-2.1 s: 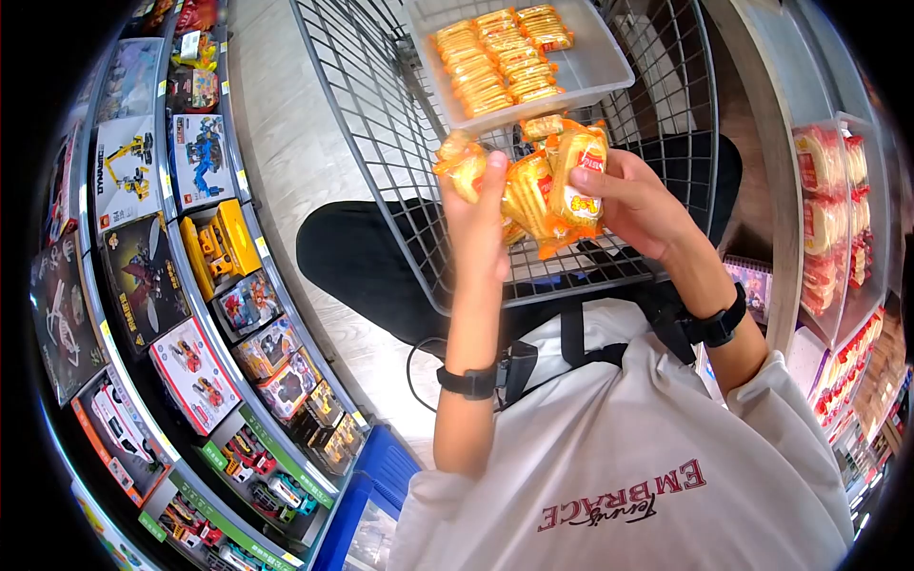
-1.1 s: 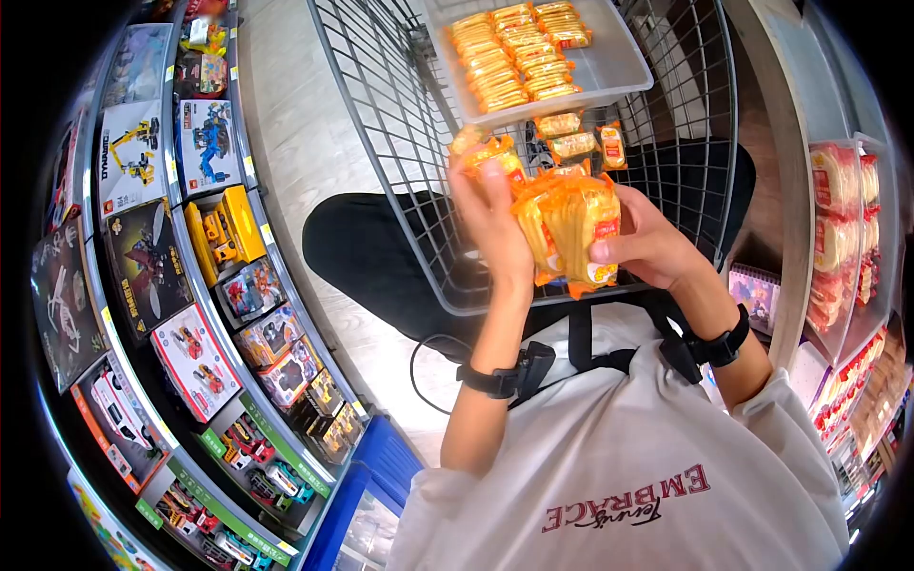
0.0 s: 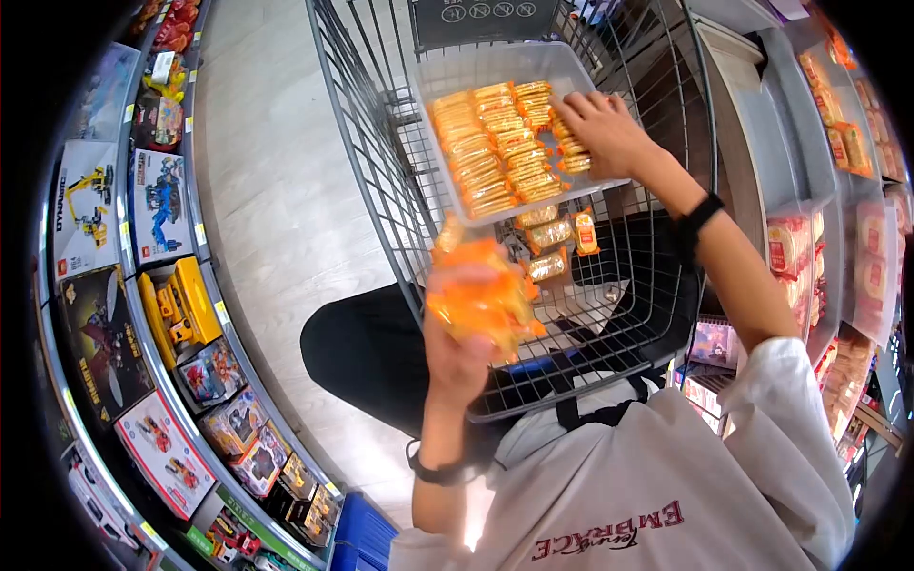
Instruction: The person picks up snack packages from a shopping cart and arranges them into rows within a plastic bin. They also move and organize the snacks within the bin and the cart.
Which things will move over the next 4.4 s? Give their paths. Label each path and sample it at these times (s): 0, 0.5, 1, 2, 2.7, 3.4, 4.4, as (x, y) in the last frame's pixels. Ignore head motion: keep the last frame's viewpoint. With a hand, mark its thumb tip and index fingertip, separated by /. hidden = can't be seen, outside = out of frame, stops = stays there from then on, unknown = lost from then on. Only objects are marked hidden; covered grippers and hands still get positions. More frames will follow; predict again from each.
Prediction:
stack of orange rice cracker packets: (570, 143) (550, 144) (547, 145) (553, 147) (551, 147) (551, 138) (551, 138)
small bunch of orange rice cracker packets: (483, 295) (478, 278) (465, 282) (485, 276) (472, 276) (485, 320) (559, 168)
left hand: (478, 335)/(484, 264) (496, 326)/(499, 265) (478, 328)/(487, 263) (505, 310)/(487, 254) (477, 288)/(473, 250) (435, 321)/(452, 250) (541, 192)/(540, 187)
right hand: (594, 156)/(555, 94) (571, 154)/(541, 118) (564, 162)/(538, 110) (557, 128)/(554, 126) (557, 164)/(557, 140) (514, 311)/(520, 273) (580, 169)/(563, 160)

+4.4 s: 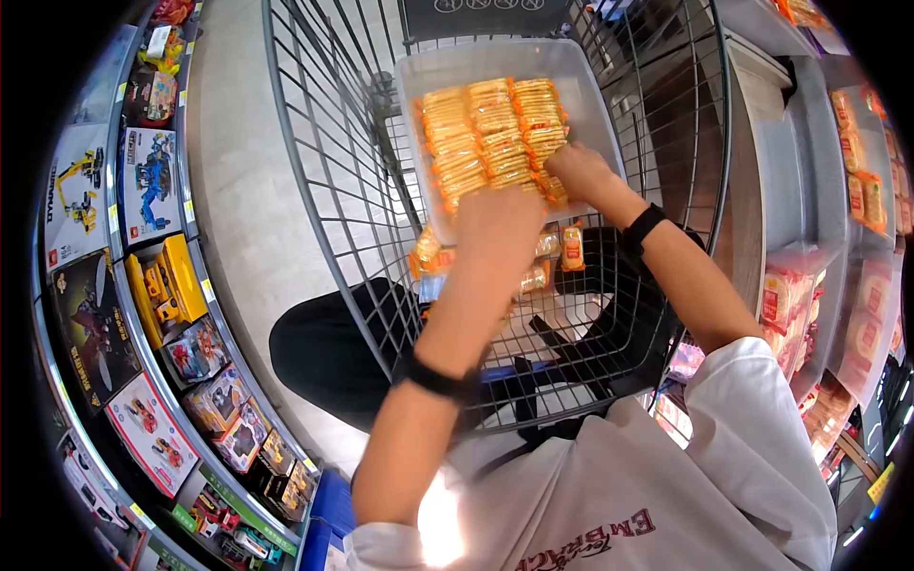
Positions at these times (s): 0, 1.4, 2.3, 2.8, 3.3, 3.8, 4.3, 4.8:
thick stack of orange rice cracker packets: hidden hidden hidden (464, 355) (440, 411) (440, 420) (447, 402) (520, 367)
orange rice cracker packet: (573, 247) (573, 247) (573, 247) (568, 241) (551, 229) (439, 277) (483, 275) (584, 343)
left hand: (521, 218)/(521, 211) (506, 208)/(513, 200) (500, 181)/(508, 168) (454, 306)/(465, 259) (412, 411)/(422, 341) (416, 418)/(431, 367) (429, 401)/(433, 350) (503, 348)/(508, 296)
right hand: (573, 181)/(557, 169) (560, 172)/(555, 170) (564, 179)/(564, 179) (560, 263)/(572, 261) (547, 249)/(570, 239) (446, 299)/(447, 274) (494, 307)/(484, 296) (609, 401)/(593, 368)

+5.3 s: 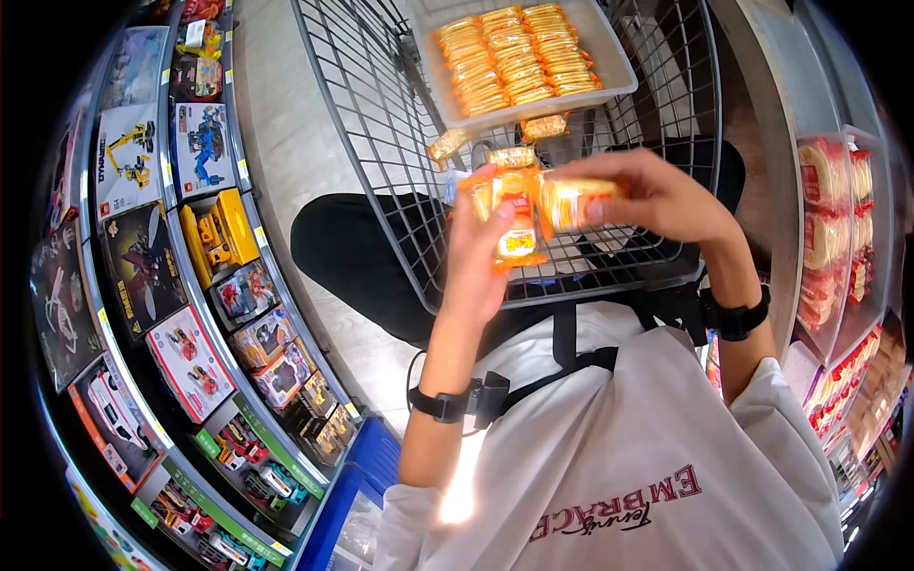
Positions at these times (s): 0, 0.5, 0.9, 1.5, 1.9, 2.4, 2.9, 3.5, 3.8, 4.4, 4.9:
thick stack of orange rice cracker packets: (510, 216) (514, 267) (490, 310) (465, 307) (454, 231) (518, 231) (496, 199) (520, 182) (519, 183) (521, 204) (538, 201)
orange rice cracker packet: (578, 203) (547, 263) hidden hidden hidden hidden hidden hidden hidden hidden hidden
orange rice cracker packet: (511, 157) (511, 157) (511, 157) (508, 156) (535, 161) (538, 227) (512, 196) hidden hidden hidden hidden
left hand: (514, 203)/(508, 167) (548, 284)/(508, 216) (485, 313)/(482, 245) (449, 310)/(460, 252) (458, 215)/(436, 187) (529, 220)/(494, 173) (501, 191)/(464, 159) (435, 183)/(456, 150) (428, 177)/(446, 138) (428, 174)/(442, 131) (470, 172)/(471, 146)
right hand: (591, 218)/(565, 186) (546, 282)/(533, 223) (553, 185)/(544, 162) (524, 170)/(522, 139) (569, 132)/(552, 133) (517, 176)/(524, 166) (590, 119)/(556, 120) (564, 149)/(513, 154) (573, 149)/(531, 160) (571, 170)/(517, 172) (592, 178)/(533, 173)

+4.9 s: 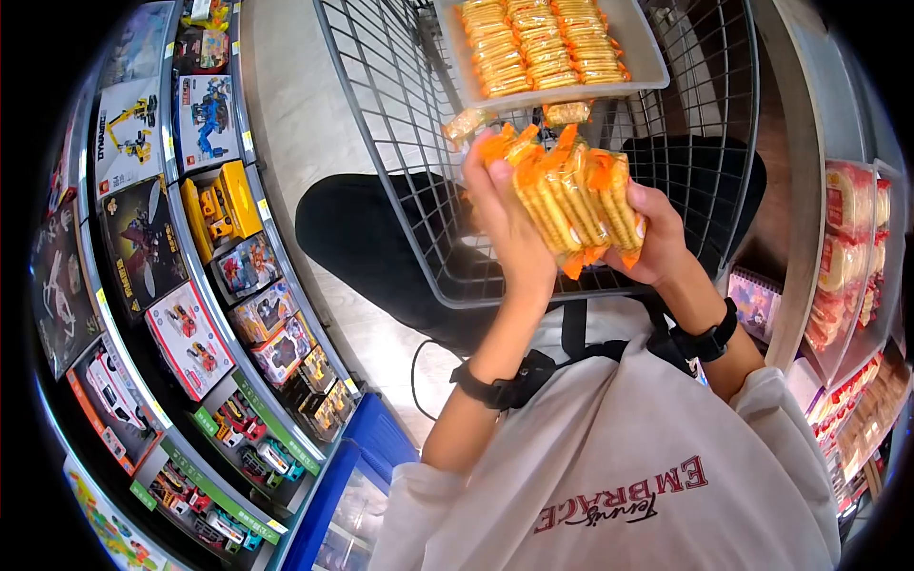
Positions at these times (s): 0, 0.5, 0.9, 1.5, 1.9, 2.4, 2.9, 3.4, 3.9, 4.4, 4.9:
thick stack of orange rice cracker packets: (567, 198) (561, 195) (582, 206) (574, 172) (564, 176) (567, 167) (524, 79) (474, 13) (471, 7) (475, 14) (475, 14)
left hand: (498, 162)/(498, 132) (496, 146)/(478, 116) (536, 164)/(508, 128) (517, 147)/(484, 111) (517, 160)/(500, 124) (561, 168)/(497, 117) (521, 102)/(440, 54) (414, 104)/(420, 71) stops
right hand: (627, 181)/(562, 166) (623, 204)/(552, 171) (653, 201)/(565, 181) (631, 176)/(582, 153) (608, 176)/(552, 142) (616, 213)/(537, 126) (549, 100)/(505, 45) (495, 31)/(454, 1) (479, 22)/outside (470, 15)/outside (485, 8)/outside

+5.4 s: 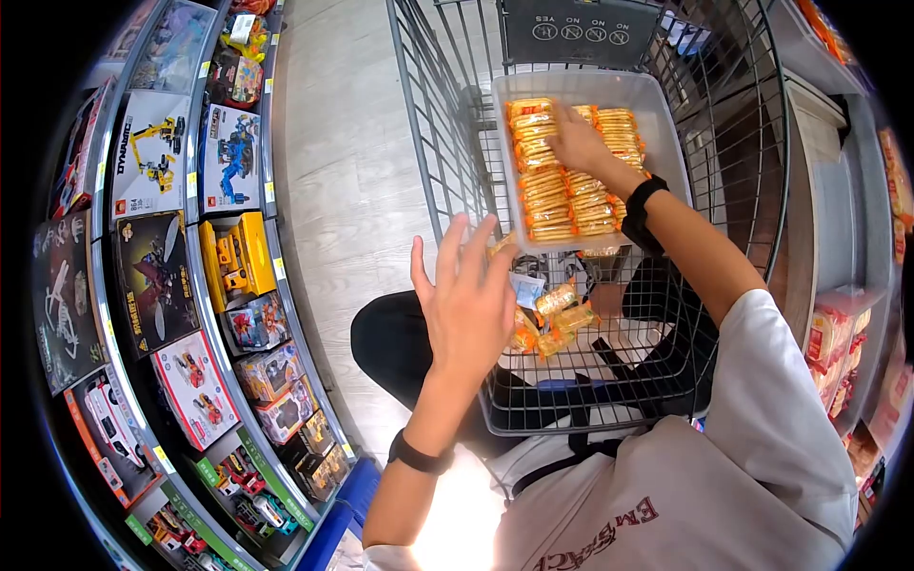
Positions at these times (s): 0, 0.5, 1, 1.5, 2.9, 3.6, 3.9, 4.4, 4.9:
handful of orange rice cracker packets: (564, 314) (564, 314) (564, 314) (564, 314) (554, 338) (555, 371) (583, 352) (606, 372) (620, 384)
left hand: (498, 274)/(511, 251) (498, 273)/(511, 251) (493, 275)/(511, 256) (494, 275)/(510, 267) (491, 273)/(506, 263) (490, 274)/(504, 265) (530, 338)/(523, 318) (623, 408)/(568, 320) (626, 394)/(561, 309)
right hand: (554, 128)/(555, 100) (560, 135)/(570, 132) (601, 303)/(609, 285) (599, 266)/(597, 252) (567, 351)/(558, 329) (560, 393)/(520, 365) (581, 376)/(546, 333) (652, 331)/(619, 316) (647, 414)/(626, 370)

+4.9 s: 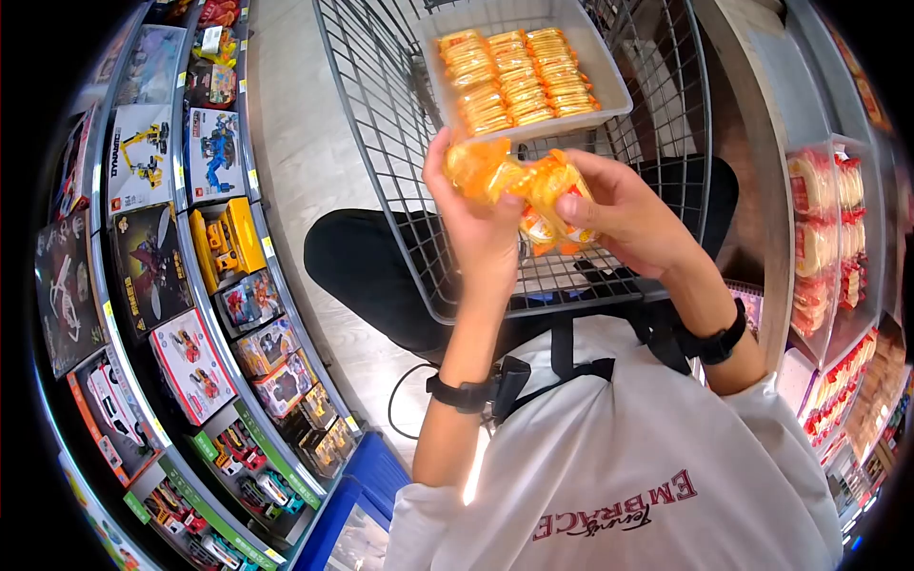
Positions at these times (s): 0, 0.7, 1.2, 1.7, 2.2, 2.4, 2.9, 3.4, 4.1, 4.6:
handful of orange rice cracker packets: (526, 191) (544, 190) (545, 184) (570, 163) (489, 159) (466, 85) (445, 94) (442, 94) (436, 86) (436, 86)
left hand: (520, 181)/(446, 130) (491, 184)/(470, 152) (473, 192)/(445, 131) (508, 181)/(459, 144) (499, 167)/(467, 144) (459, 177)/(427, 133) (414, 164)/(400, 129) (421, 165)/(400, 122) stops
right hand: (555, 201)/(528, 174) (594, 160)/(546, 166) (621, 168)/(556, 148) (639, 142)/(576, 135) (555, 174)/(512, 142) (507, 135)/(507, 68) (490, 128)/(452, 84) (485, 137)/(448, 73) (472, 89)/(460, 47) (481, 69)/(486, 45)

